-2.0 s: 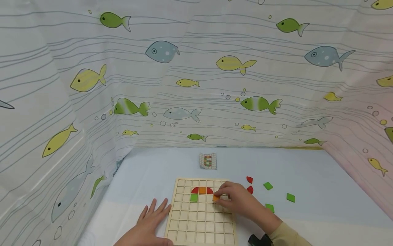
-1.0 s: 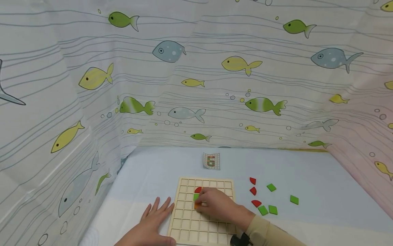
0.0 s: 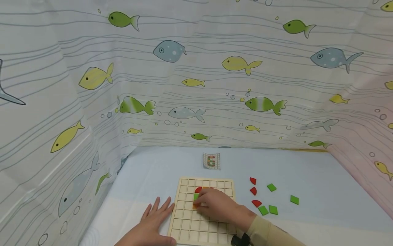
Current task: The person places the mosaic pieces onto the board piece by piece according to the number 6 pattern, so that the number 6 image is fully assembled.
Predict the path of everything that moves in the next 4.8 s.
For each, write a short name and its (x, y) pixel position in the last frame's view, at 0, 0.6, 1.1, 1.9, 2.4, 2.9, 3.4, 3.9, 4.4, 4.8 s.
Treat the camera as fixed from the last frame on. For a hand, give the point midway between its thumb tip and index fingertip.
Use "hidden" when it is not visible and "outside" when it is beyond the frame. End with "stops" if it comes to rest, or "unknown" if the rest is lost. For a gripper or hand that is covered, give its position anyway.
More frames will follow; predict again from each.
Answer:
green square tile: (273, 210) (273, 210) (273, 210) (273, 210) (273, 210) (273, 210) (274, 208) (266, 204) (250, 200) (235, 201)
right hand: (191, 210) (210, 200) (230, 201) (255, 202) (265, 205) (271, 209) (269, 212) (262, 207) (246, 205) (231, 205)

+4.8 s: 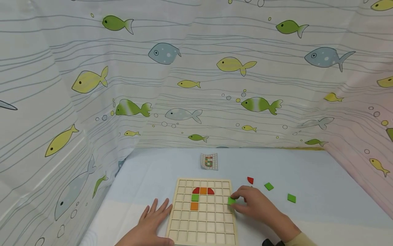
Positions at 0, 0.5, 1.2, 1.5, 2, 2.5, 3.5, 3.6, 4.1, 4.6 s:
green square tile: (232, 201) (214, 203) (206, 206) stops
right hand: (228, 205) (209, 207) (201, 210) (199, 210) (199, 210) (210, 205) (242, 202) (245, 203) (250, 203) (248, 205)

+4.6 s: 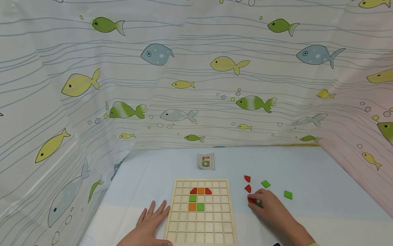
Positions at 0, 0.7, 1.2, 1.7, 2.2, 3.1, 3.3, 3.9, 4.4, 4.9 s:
red quarter-circle tile: (251, 200) (250, 199) (245, 197) (234, 197) (222, 201) (207, 206) stops
right hand: (245, 203) (244, 202) (239, 200) (228, 201) (216, 205) (200, 211) (201, 211) (201, 211) (207, 207) (229, 204)

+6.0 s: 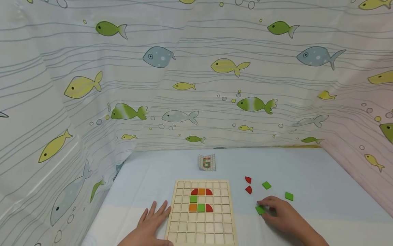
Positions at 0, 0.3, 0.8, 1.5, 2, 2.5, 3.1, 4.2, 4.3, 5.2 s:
green square tile: (260, 210) (260, 209) (253, 209) (234, 212) (219, 216) (210, 216) stops
right hand: (256, 211) (255, 212) (249, 212) (229, 215) (215, 219) (205, 220) (203, 221) (214, 216) (216, 214) (243, 193)

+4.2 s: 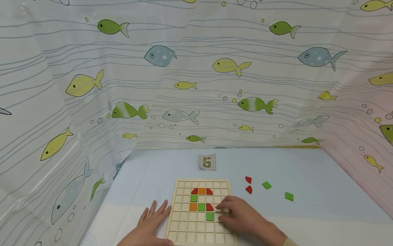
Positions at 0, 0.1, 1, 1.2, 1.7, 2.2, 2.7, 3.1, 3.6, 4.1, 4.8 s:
red quarter-circle tile: (249, 189) (249, 189) (249, 189) (249, 190) (253, 194) (258, 197) (257, 199) (251, 202) (237, 210) (221, 219) (211, 226)
right hand: (214, 216) (217, 213) (243, 193) (245, 193) (250, 197) (252, 201) (251, 203) (245, 205) (231, 213) (214, 224) (203, 231)

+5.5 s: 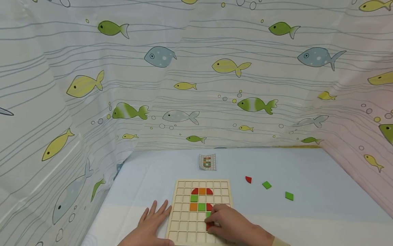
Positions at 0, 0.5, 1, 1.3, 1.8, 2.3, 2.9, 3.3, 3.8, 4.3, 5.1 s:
green square tile: (289, 196) (289, 196) (289, 196) (289, 196) (289, 196) (289, 196) (289, 196) (289, 196) (290, 196) (289, 196) (276, 194)
right hand: (202, 230) (204, 230) (210, 222) (217, 217) (237, 206) (253, 199) (271, 195) (280, 194) (285, 198) (285, 199) (270, 196)

